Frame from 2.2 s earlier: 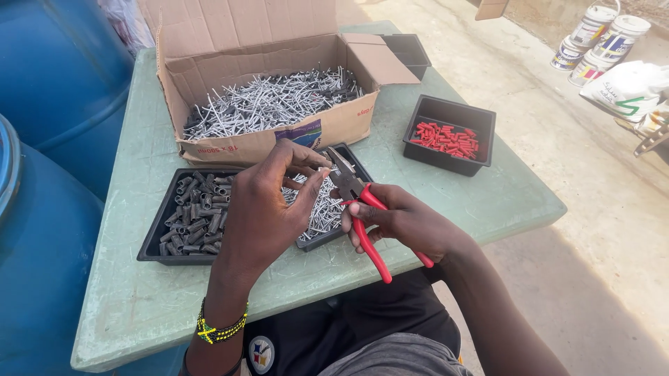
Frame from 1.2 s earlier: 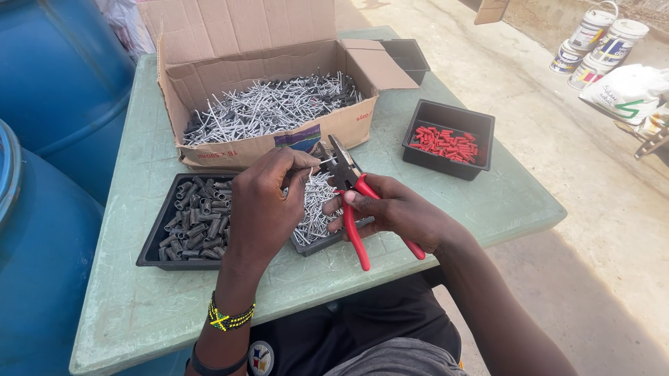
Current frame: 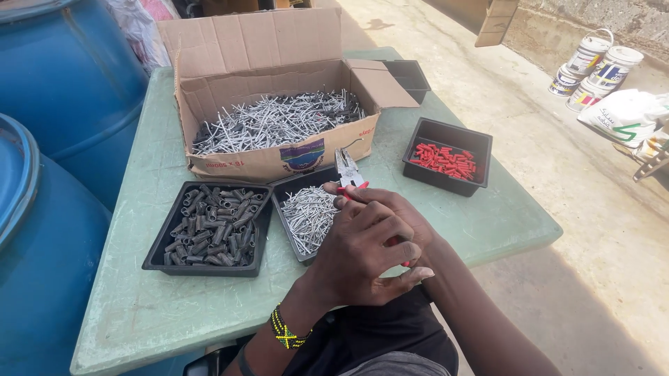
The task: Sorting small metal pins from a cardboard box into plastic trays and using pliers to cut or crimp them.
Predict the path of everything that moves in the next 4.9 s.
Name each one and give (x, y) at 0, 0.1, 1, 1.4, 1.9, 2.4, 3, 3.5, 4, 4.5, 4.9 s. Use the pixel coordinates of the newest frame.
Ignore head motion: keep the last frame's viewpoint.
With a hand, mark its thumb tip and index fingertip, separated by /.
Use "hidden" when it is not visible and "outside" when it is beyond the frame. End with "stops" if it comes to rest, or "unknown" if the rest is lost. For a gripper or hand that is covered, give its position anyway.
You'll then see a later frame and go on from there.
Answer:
red-handled pliers: (354, 188) (351, 192) (333, 188) (336, 184) (354, 190) (350, 186) (367, 187) (367, 184) (369, 181) (355, 210) (350, 204)
bent metal wire pin: (352, 143) (350, 145) (339, 146) (333, 138) (325, 164) (318, 162) (323, 174) (324, 180) (315, 168) (322, 168) (330, 180)
left hand: (429, 265)/(408, 258) (427, 269)/(406, 260) (408, 256)/(404, 246) (407, 261)/(406, 240) (310, 174)/(316, 158) (311, 165)/(314, 177) (312, 174)/(312, 196) (309, 181)/(313, 208) (301, 169)/(303, 196) (305, 173)/(314, 169) (319, 181)/(315, 179)
right hand: (344, 182)/(336, 196) (340, 184)/(328, 200) (336, 175)/(353, 203) (331, 179)/(343, 197) (342, 202)/(333, 207) (340, 190)/(322, 200) (361, 196)/(363, 189) (362, 197)/(362, 185) (365, 184)/(351, 189) (341, 215)/(342, 235) (334, 209)/(343, 229)

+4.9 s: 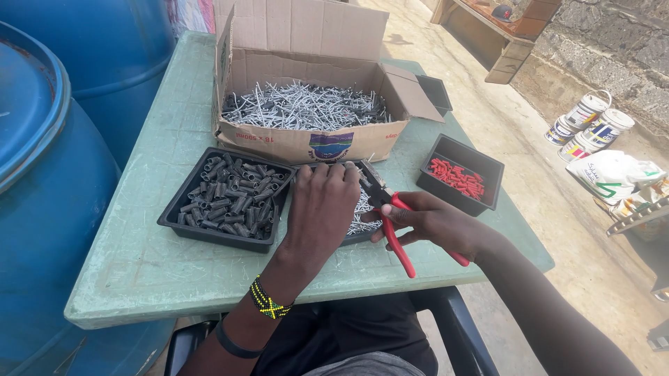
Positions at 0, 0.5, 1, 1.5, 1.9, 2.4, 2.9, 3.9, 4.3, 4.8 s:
red-handled pliers: (387, 204) (386, 203) (391, 200) (389, 199) (394, 177) (388, 175) (382, 186) (384, 186) (386, 184) (390, 191)
bent metal wire pin: (363, 178) (364, 167) (360, 172) (370, 157) (379, 143) (377, 135) (360, 150) (364, 158) (379, 154) (394, 150)
left hand: (353, 177)/(348, 174) (350, 178)/(338, 179) (357, 174)/(343, 189) (365, 176)/(350, 175) (463, 279)/(447, 270) (466, 277)/(447, 270) (363, 156)/(364, 138) (364, 155)/(371, 153) (371, 156)/(367, 151) (473, 299)/(449, 279)
right hand: (374, 205)/(373, 227) (372, 207)/(370, 226) (377, 203)/(373, 223) (381, 204)/(378, 222) (388, 174)/(373, 188) (384, 177)/(369, 194) (375, 189)/(362, 200) (376, 186)/(356, 201) (380, 186)/(362, 197) (394, 186)/(359, 189)

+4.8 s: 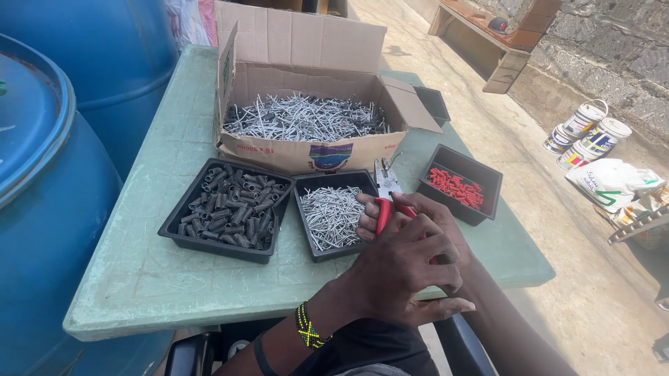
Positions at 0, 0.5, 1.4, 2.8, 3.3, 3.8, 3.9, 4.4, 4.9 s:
red-handled pliers: (391, 200) (388, 198) (389, 197) (392, 205) (390, 206) (398, 201) (401, 203) stops
bent metal wire pin: (394, 159) (398, 162) (365, 181) (354, 170) (351, 166) (353, 178) (354, 177) (354, 178) (359, 181)
left hand: (474, 307)/(450, 287) (481, 303)/(429, 296) (372, 180)/(366, 183) (342, 170)/(341, 173) (344, 172)/(350, 181) (342, 180)/(344, 186) (341, 180)/(342, 184) (338, 184)/(338, 189) (343, 192)/(342, 192)
right hand: (394, 194)/(360, 197) (372, 195)/(379, 213) (367, 206)/(361, 219) (378, 209)/(376, 226) (368, 210)/(366, 228) (391, 212)/(388, 200) (395, 216)/(391, 194) (404, 222)/(401, 184) (427, 233)/(411, 183)

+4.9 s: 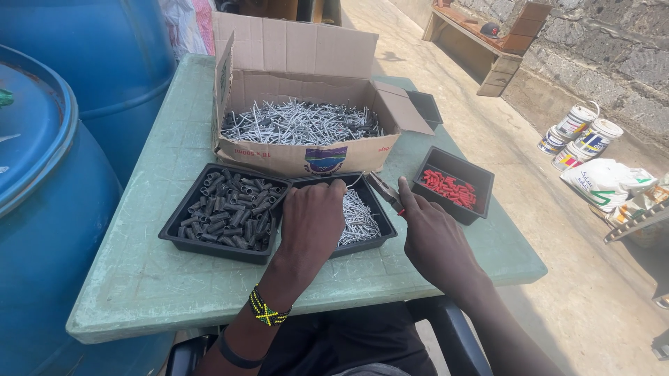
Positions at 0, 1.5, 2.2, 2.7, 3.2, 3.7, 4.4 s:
red-handled pliers: (397, 206) (388, 203) (400, 196) (397, 217) (398, 214) (389, 184) (390, 205)
bent metal wire pin: (354, 182) (352, 175) (342, 168) (369, 175) (377, 192) hidden hidden
left hand: (340, 193)/(339, 193) (343, 178)/(359, 188) (340, 162)/(347, 159) (365, 175)/(361, 172) (376, 189)/(379, 190) (451, 270)/(452, 268) (480, 315)/(433, 306)
right hand: (420, 230)/(404, 183) (391, 211)/(383, 177) (395, 215)/(385, 207) (387, 229)/(370, 217) (387, 219)/(375, 222) (381, 188)/(361, 183) (375, 204)/(382, 222)

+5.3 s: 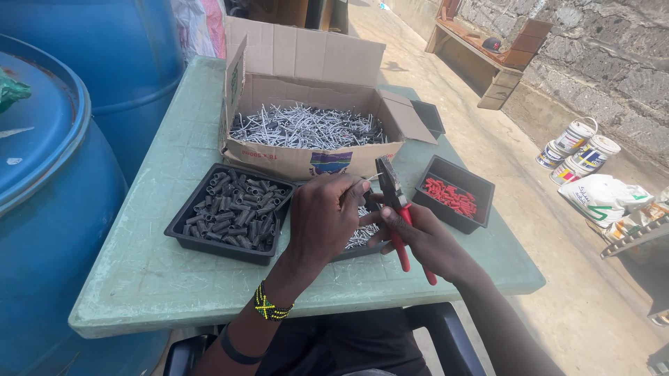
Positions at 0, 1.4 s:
red-handled pliers: (396, 206) (405, 193)
bent metal wire pin: (371, 178) (351, 194)
left hand: (364, 180)/(364, 197) (348, 191)/(346, 196)
right hand: (378, 210)/(365, 217) (408, 201)/(410, 164)

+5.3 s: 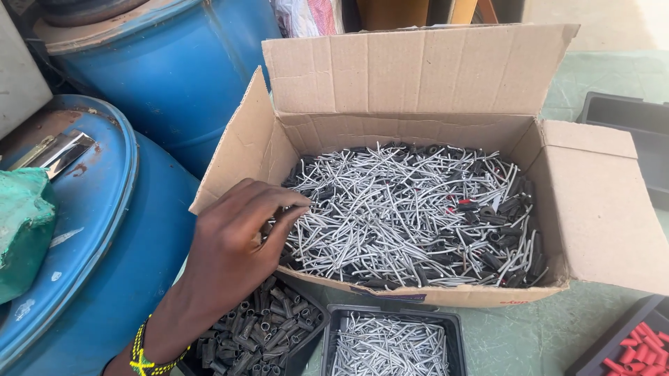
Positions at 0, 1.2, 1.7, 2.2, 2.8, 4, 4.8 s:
long curved metal wire pin: hidden hidden hidden (275, 272) outside outside outside
left hand: (304, 211)/(307, 202) (299, 236)/(298, 240) (297, 240)/(302, 247) (251, 271)/(239, 279) outside outside outside

